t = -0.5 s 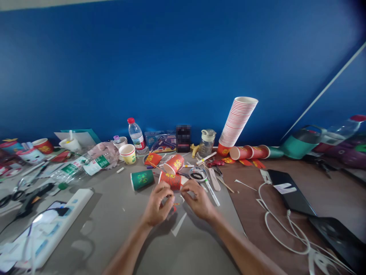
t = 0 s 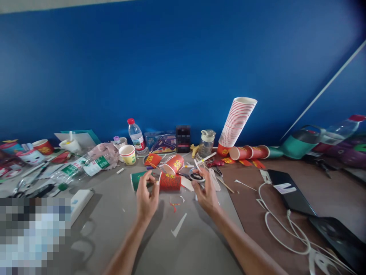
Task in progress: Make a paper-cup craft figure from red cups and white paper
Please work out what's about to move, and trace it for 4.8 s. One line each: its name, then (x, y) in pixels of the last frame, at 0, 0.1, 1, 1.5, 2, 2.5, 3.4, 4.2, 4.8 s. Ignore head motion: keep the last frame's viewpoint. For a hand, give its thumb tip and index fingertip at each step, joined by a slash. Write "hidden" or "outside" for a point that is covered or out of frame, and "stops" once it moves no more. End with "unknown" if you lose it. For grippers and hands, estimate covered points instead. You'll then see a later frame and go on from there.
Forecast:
left hand: (157, 182)/(154, 172) (158, 181)/(153, 171) (160, 182)/(163, 176) (162, 180)/(162, 176) (163, 180)/(163, 178) (163, 182)/(167, 177) (172, 188)/(173, 183) (176, 191)/(176, 184) (178, 191)/(178, 186)
right hand: (193, 182)/(195, 171) (188, 184)/(195, 167) (182, 194)/(189, 175) (180, 195)/(184, 176) (179, 196)/(184, 177) (182, 194)/(189, 175) (191, 187)/(189, 184) (182, 186)/(184, 191) (182, 187)/(184, 191)

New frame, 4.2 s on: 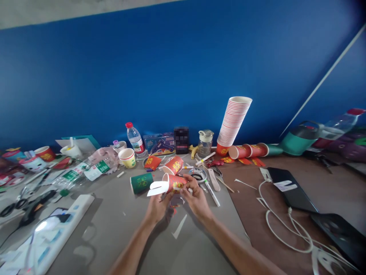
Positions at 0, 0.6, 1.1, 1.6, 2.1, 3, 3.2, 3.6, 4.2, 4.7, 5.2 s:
red paper cup with white ears: (175, 183) (176, 184) (175, 185) (175, 184) (173, 184) (175, 184) (176, 184) (174, 182) (174, 184) (176, 184) (161, 175)
left hand: (175, 193)/(175, 186) (177, 193)/(178, 188) (175, 193)/(176, 191) (173, 192)/(176, 190) (174, 193)/(176, 194) (175, 196)/(176, 196) (173, 192)/(175, 192) (174, 196)/(176, 198) (174, 199)/(180, 202) (176, 197)/(178, 200) (160, 184)/(160, 183)
right hand: (181, 188)/(183, 192) (181, 189)/(183, 193) (181, 190)/(182, 194) (183, 189)/(182, 193) (182, 189)/(185, 191) (188, 185)/(187, 191) (191, 185)/(188, 184) (182, 193)/(177, 195) (183, 196)/(180, 200) (183, 196)/(182, 198) (186, 201)/(188, 203)

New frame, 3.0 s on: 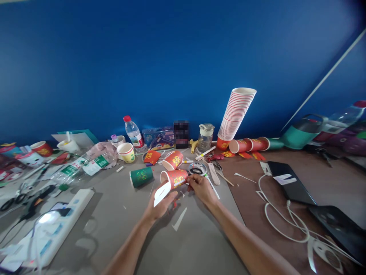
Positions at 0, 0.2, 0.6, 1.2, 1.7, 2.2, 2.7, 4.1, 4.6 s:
red paper cup with white ears: (175, 179) (175, 178) (174, 177) (174, 178) (176, 179) (161, 170) (155, 169) (184, 196) (184, 200)
white paper cutout: hidden hidden hidden hidden hidden (184, 177) (184, 178) (188, 190) (186, 193)
left hand: (175, 191)/(176, 190) (173, 186)/(175, 186) (174, 190)/(176, 192) (174, 193)/(180, 196) (175, 191)/(177, 194) (159, 178)/(160, 177) (153, 177)/(154, 174) (181, 194)/(179, 195) (181, 197)/(181, 193)
right hand: (188, 179)/(187, 185) (191, 179)/(188, 179) (181, 188)/(177, 189) (182, 190)/(179, 194) (183, 190)/(181, 192) (186, 195)/(188, 197) (187, 182)/(186, 176) (189, 179)/(185, 175) (187, 182)/(182, 177)

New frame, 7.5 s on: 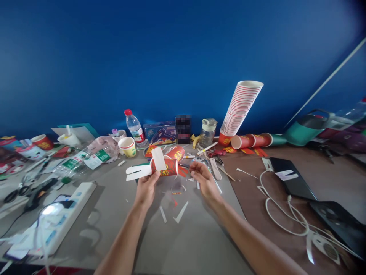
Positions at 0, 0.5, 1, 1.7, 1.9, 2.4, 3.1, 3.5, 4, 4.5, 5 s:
red paper cup with white ears: (165, 167) (177, 176) (200, 154) (195, 157) stops
red paper cup with gold print: (176, 154) (176, 154) (176, 154) (176, 154) (176, 154) (176, 154) (176, 154) (176, 154) (176, 154) (176, 154) (174, 167)
white paper cutout: (158, 159) (176, 167) (207, 145) (195, 151) stops
red ear-shaped paper cutout: (183, 172) (183, 172) (183, 172) (183, 172) (183, 172) (183, 172) (183, 172) (183, 172) (181, 174) (177, 182) (184, 190)
white pen with green band: (216, 184) (216, 184) hidden hidden hidden (209, 174) (216, 182) (217, 196) stops
left hand: (161, 171)/(161, 163) (174, 178)/(176, 173) (171, 177)/(171, 166) (167, 172)/(168, 166) (167, 173)/(169, 169) (171, 176)/(174, 178) (174, 179)/(177, 182) (171, 178)/(175, 181) (164, 176)/(169, 171) (171, 178)/(173, 169) (166, 174)/(169, 170)
right hand: (192, 172)/(193, 165) (183, 184)/(184, 165) (203, 161)/(208, 154) (205, 161)/(210, 156) (206, 163)/(208, 158) (210, 175)/(210, 172) (219, 183)/(220, 187) (209, 178)/(210, 181) (180, 177)/(184, 174) (183, 183)/(183, 180) (192, 177)/(193, 177)

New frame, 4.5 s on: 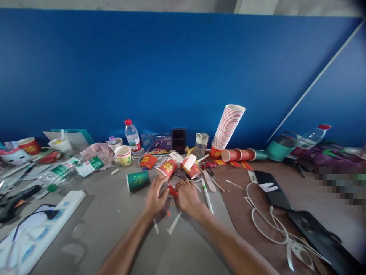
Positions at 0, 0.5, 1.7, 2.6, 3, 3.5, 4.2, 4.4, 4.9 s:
red paper cup with gold print: (166, 170) (171, 175) (166, 188) (165, 191) (166, 191) stops
thin roll of white tape: hidden hidden hidden hidden (194, 178) (175, 184) (174, 187) stops
red ear-shaped paper cutout: (173, 191) (181, 197) stops
left hand: (166, 188)/(169, 179) (162, 184)/(164, 180) (158, 181)/(157, 179) (158, 182)/(159, 178) (158, 181)/(159, 179) (161, 187)/(165, 182) (165, 189)/(170, 186) (164, 188)/(168, 181) (164, 189)/(170, 187)
right hand: (177, 193)/(177, 191) (186, 187)/(187, 187) (208, 182)/(207, 179) (199, 182)/(196, 181) (201, 180)/(198, 180) (185, 189)/(184, 188) (180, 191)/(177, 195) (179, 191)/(177, 195) (179, 193)/(178, 199)

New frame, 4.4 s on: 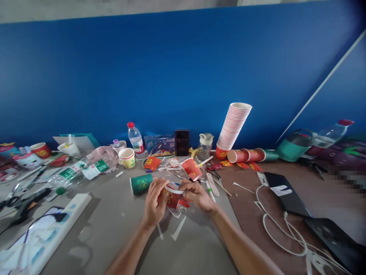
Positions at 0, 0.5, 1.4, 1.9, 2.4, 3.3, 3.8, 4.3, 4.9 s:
thin roll of white tape: (174, 189) (177, 191) (171, 186) (179, 178) (180, 177) (182, 177) (210, 162) (210, 170) (211, 174)
short strip of white tape: hidden hidden hidden hidden hidden hidden (152, 175) (164, 183) hidden
left hand: (167, 192)/(171, 184) (167, 192)/(174, 190) (161, 189)/(164, 180) (169, 193)/(174, 181) (169, 193)/(171, 194) (164, 191)/(164, 192) (150, 185)/(150, 187) (147, 185)/(156, 190) (149, 189)/(160, 198)
right hand: (182, 194)/(180, 198) (183, 196)/(182, 203) (178, 192)/(175, 197) (178, 189)/(173, 190) (176, 189)/(174, 192) (186, 189)/(182, 191) (212, 174)/(207, 176) (213, 173)/(210, 168) (177, 196)/(173, 196)

